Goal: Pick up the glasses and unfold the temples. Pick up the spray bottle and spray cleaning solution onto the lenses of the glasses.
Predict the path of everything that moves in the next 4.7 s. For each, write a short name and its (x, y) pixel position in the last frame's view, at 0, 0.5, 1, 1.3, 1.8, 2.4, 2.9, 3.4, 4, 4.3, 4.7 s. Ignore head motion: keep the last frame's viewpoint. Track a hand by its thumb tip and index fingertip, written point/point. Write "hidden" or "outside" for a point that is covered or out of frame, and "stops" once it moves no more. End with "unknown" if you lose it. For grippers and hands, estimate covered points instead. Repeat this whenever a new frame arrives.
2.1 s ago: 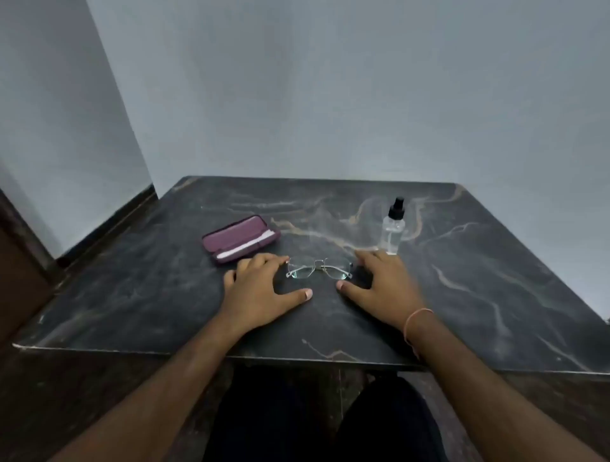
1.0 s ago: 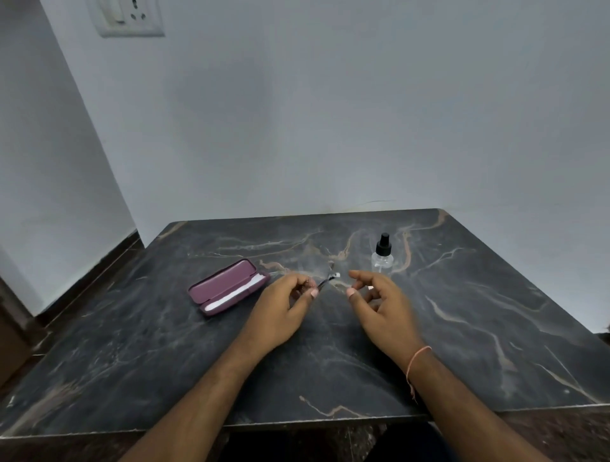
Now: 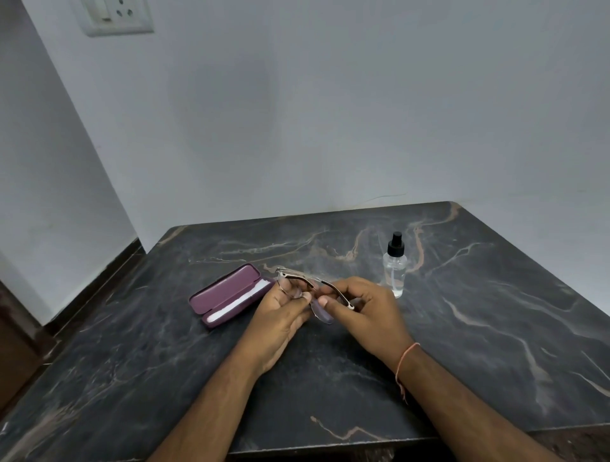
metal-framed glasses: (311, 291) (320, 296) (317, 297) (315, 304) (315, 298) (318, 287) (326, 291) (333, 283) (327, 280) (323, 262) (308, 254)
left hand: (309, 297)/(316, 285) (290, 288)/(304, 274) (289, 290)/(303, 274) (285, 284)/(288, 273) (275, 277)/(273, 263) (281, 283)/(281, 269) (283, 281)/(278, 265) (315, 294)/(320, 264) (343, 291)/(343, 285) (338, 267)/(340, 259) (314, 255)/(319, 248)
right hand: (324, 299)/(320, 287) (336, 293)/(333, 293) (333, 296)/(331, 293) (333, 298)/(330, 295) (344, 281)/(343, 275) (366, 267)/(365, 257) (365, 269)/(363, 259) (361, 269)/(361, 260) (350, 276)/(349, 263) (384, 258)/(382, 249) (377, 260)/(406, 229)

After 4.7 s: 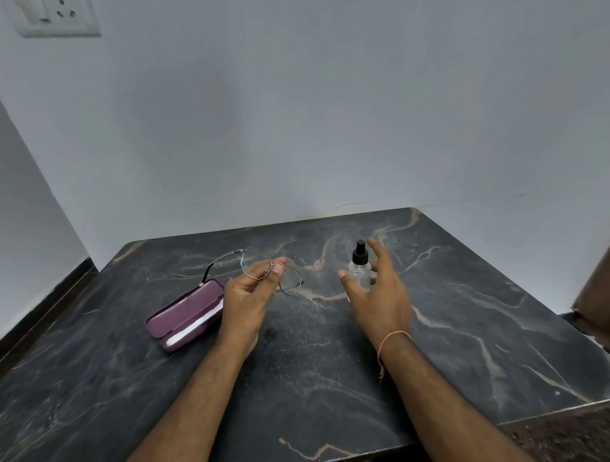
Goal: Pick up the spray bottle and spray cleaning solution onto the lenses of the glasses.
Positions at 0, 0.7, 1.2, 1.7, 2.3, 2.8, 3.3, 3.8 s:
metal-framed glasses: (273, 267) (261, 261) (275, 265) (281, 267) (297, 274) (299, 274) (298, 274) (291, 271)
clear spray bottle with black nozzle: (359, 271) (331, 287) (323, 292) (340, 285) (328, 293) (334, 291) (333, 291) (342, 284)
left hand: (279, 268)/(283, 260) (263, 258)/(271, 249) (280, 264)/(286, 257) (286, 266)/(290, 259) (306, 271)/(310, 263) stops
right hand: (342, 269)/(369, 238) (321, 285)/(320, 252) (310, 287)/(309, 256) (327, 279)/(332, 247) (314, 286)/(315, 256) (321, 282)/(320, 254) (320, 284)/(321, 259) (323, 277)/(340, 243)

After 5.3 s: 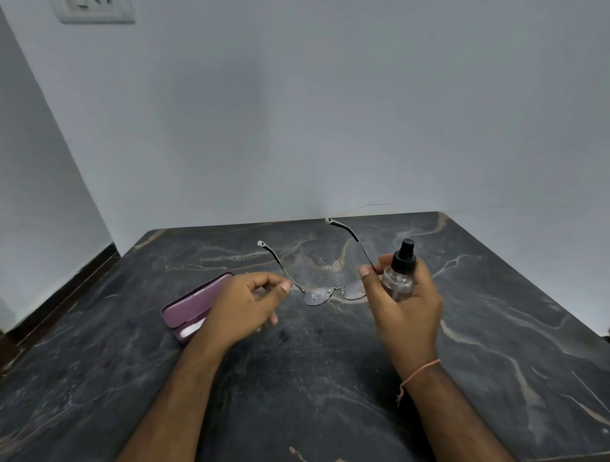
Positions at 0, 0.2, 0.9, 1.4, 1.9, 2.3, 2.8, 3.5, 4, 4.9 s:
metal-framed glasses: (336, 290) (336, 287) (312, 265) (309, 261) (322, 268) (323, 268) (304, 260) (306, 260) (300, 258) (306, 262)
clear spray bottle with black nozzle: (397, 280) (402, 279) (401, 281) (343, 300) (344, 299) (346, 297) (362, 289) (367, 291) (373, 287) (384, 269)
left hand: (285, 282)/(291, 289) (297, 291)/(303, 280) (274, 262)/(276, 254) (274, 262)/(275, 252) (289, 266)/(288, 256) (288, 266)/(288, 256) (271, 260)/(270, 251) stops
right hand: (366, 267)/(382, 261) (370, 266)/(386, 260) (376, 261)/(391, 254) (333, 298)/(335, 255) (331, 294)/(329, 257) (335, 293)/(334, 257) (351, 284)/(356, 244) (355, 284)/(357, 254) (356, 277)/(374, 258) (364, 279)/(384, 243)

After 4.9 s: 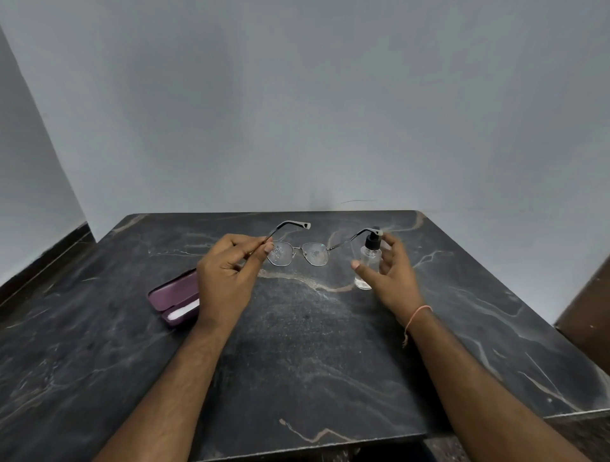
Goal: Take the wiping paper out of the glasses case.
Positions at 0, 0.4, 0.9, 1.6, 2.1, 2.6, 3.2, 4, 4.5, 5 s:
metal-framed glasses: (297, 250) (305, 256) (302, 272) (298, 287) (301, 293) stops
white wiping paper: (185, 310) (185, 310) (185, 310) (185, 310) (185, 310) (185, 310) (175, 313) (180, 287) (297, 276) (323, 275)
left hand: (265, 245)/(265, 236) (275, 253)/(274, 245) (272, 279)/(276, 264) (262, 302)/(273, 294) (216, 303)/(221, 281) (193, 302)/(191, 280) (207, 309)/(192, 281) (200, 301)/(192, 283) (192, 288)/(195, 291) (298, 266)/(300, 272)
right hand: (350, 268)/(370, 235) (385, 250)/(368, 283) (344, 291)/(338, 302) (340, 306)/(346, 318) (345, 304)/(359, 294) (251, 271)/(250, 273) (206, 308)/(222, 286) (221, 271)/(229, 276) (327, 257)/(325, 261) (331, 264)/(330, 262)

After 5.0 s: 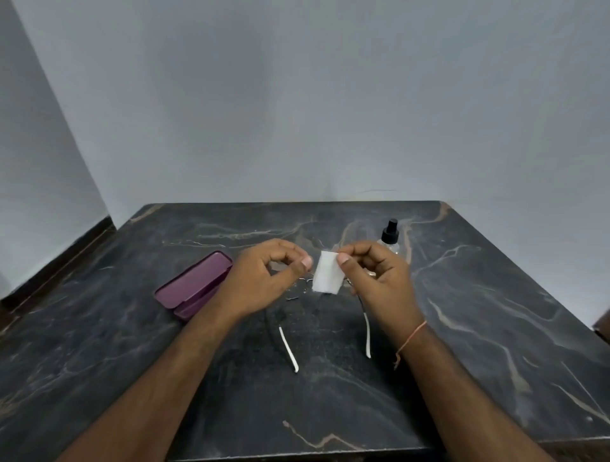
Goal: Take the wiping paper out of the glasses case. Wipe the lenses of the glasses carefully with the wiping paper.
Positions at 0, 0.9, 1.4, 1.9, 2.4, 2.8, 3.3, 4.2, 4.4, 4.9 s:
white wiping paper: (329, 272) (310, 267) (322, 260) (318, 260) (273, 274) (275, 282) (285, 277) (292, 283) (282, 285) (297, 286)
left hand: (307, 260)/(310, 266) (284, 254)/(291, 251) (282, 298)/(292, 276) (279, 281)/(283, 268) (278, 275)/(279, 266) (278, 275)/(281, 261) stops
right hand: (342, 258)/(341, 256) (332, 267)/(332, 255) (344, 255)/(342, 246) (356, 244)/(350, 242) (304, 274)/(304, 266) (294, 285)/(291, 281) (293, 282)/(289, 281) (300, 282)/(292, 282) (294, 289)/(286, 285) (300, 274)/(293, 275)

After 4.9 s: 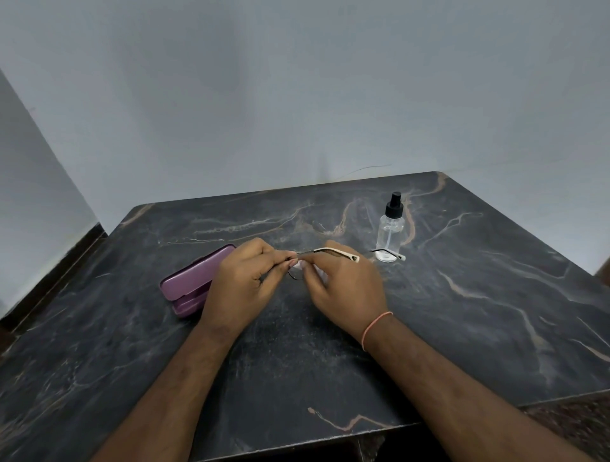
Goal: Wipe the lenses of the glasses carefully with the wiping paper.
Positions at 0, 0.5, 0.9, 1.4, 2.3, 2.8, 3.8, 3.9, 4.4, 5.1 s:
metal-framed glasses: (317, 263) (319, 267) (318, 266) (309, 261) (317, 223) (315, 227) (314, 226) (314, 225) stops
white wiping paper: (313, 269) (315, 269) (311, 270) (298, 270) (298, 242) (299, 251) (297, 264) (292, 265) (304, 245) (293, 258)
left hand: (286, 263)/(289, 249) (289, 263)/(290, 251) (286, 261)/(289, 250) (280, 253)/(281, 247) (273, 230)/(275, 226) stops
right hand: (307, 259)/(300, 260) (302, 260)/(293, 258) (300, 265)/(296, 264) (297, 270)/(291, 267) (309, 241)/(296, 233) (305, 244)/(296, 240) (304, 242)/(287, 251) (306, 242)/(283, 253) (309, 241)/(304, 232) (302, 242)/(285, 247)

